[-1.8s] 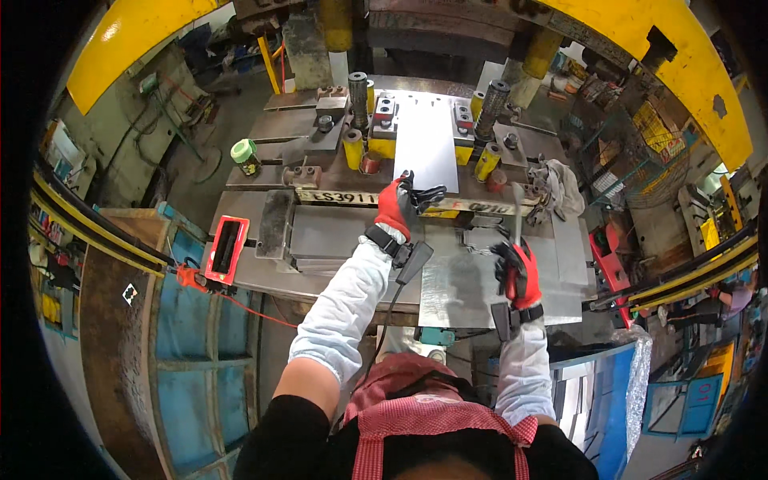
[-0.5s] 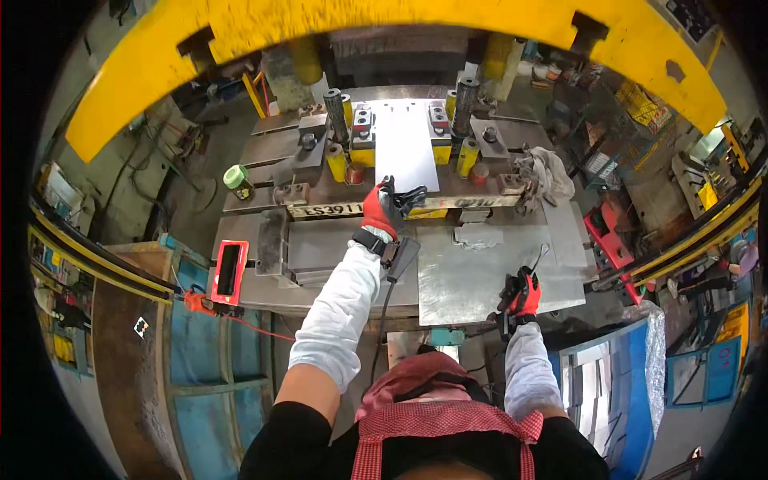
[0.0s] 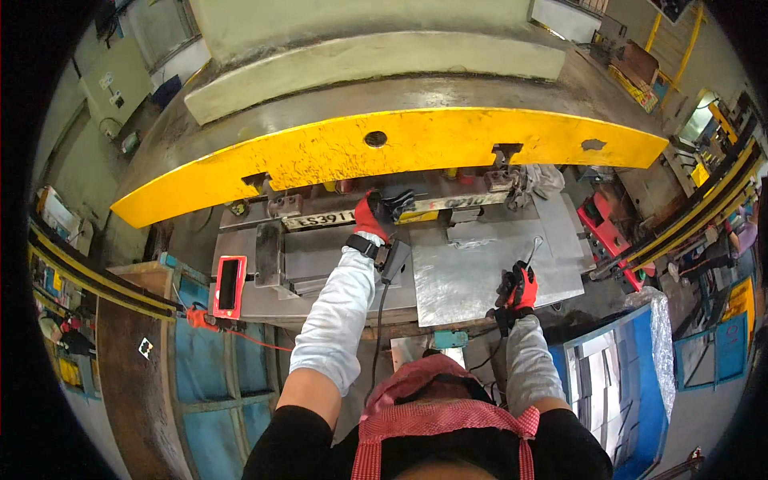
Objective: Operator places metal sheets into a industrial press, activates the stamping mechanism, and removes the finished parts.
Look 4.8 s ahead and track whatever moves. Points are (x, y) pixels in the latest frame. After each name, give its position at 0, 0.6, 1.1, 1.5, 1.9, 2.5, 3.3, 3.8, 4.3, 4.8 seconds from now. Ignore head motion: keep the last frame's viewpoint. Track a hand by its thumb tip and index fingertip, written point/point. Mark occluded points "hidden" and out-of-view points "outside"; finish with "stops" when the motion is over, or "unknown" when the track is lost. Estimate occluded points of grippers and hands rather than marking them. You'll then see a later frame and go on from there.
rectangular metal sheet: (390, 155) (389, 156) (401, 160) (385, 141) stops
metal pick-up wand: (530, 256) (526, 249) (418, 128) (494, 257) (488, 252) (541, 272) (541, 274) (542, 271) (539, 271) (466, 180)
small stamped metal part: hidden hidden (396, 132) (469, 236) stops
left hand: (382, 191)/(391, 185) (376, 182)/(393, 179) (378, 188)/(390, 191) (374, 162)/(386, 160) (359, 178)/(372, 172) (350, 331)/(342, 302) (345, 325)/(340, 302) (344, 325)/(338, 304) (345, 324)/(340, 301) (358, 314)/(349, 302)
right hand: (520, 267)/(517, 265) (511, 268)/(514, 259) (415, 148)/(411, 149) (501, 275)/(493, 269) (490, 273)/(485, 271) (530, 282)/(527, 280) (531, 283)/(526, 282) (530, 282)/(525, 279) (530, 281)/(525, 282) (471, 216)/(469, 193)

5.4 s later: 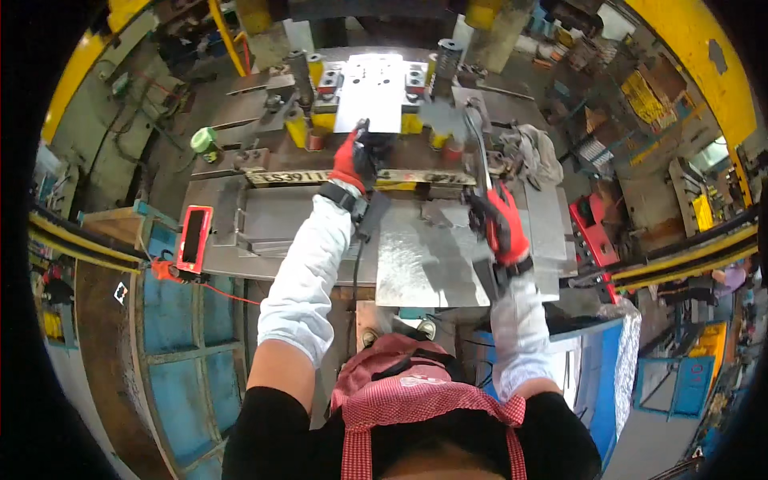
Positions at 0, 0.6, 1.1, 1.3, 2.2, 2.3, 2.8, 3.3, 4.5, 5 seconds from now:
rectangular metal sheet: (371, 95) (309, 189) (343, 249) (382, 171) (375, 108) (373, 111) (376, 111) (371, 111) stops
metal pick-up wand: (482, 156) (469, 218) (391, 265) (409, 158) (510, 246) (518, 254) (516, 252) (514, 250) (513, 251) (406, 109)
left hand: (356, 125)/(370, 120) (247, 203)/(250, 192) (287, 215)/(304, 198) (296, 194)/(340, 189) (357, 146)/(381, 142) (355, 147)/(377, 143) (354, 146)/(376, 143) (351, 147)/(375, 144) (353, 145)/(376, 142) (347, 162)/(369, 159)
right hand: (476, 201)/(468, 187) (470, 261)/(472, 234) (423, 306)/(410, 267) (428, 198)/(418, 184) (493, 263)/(497, 255) (495, 263)/(497, 257) (499, 261)/(497, 262) (498, 261)/(497, 258) (496, 261)/(495, 262) (408, 142)/(409, 136)

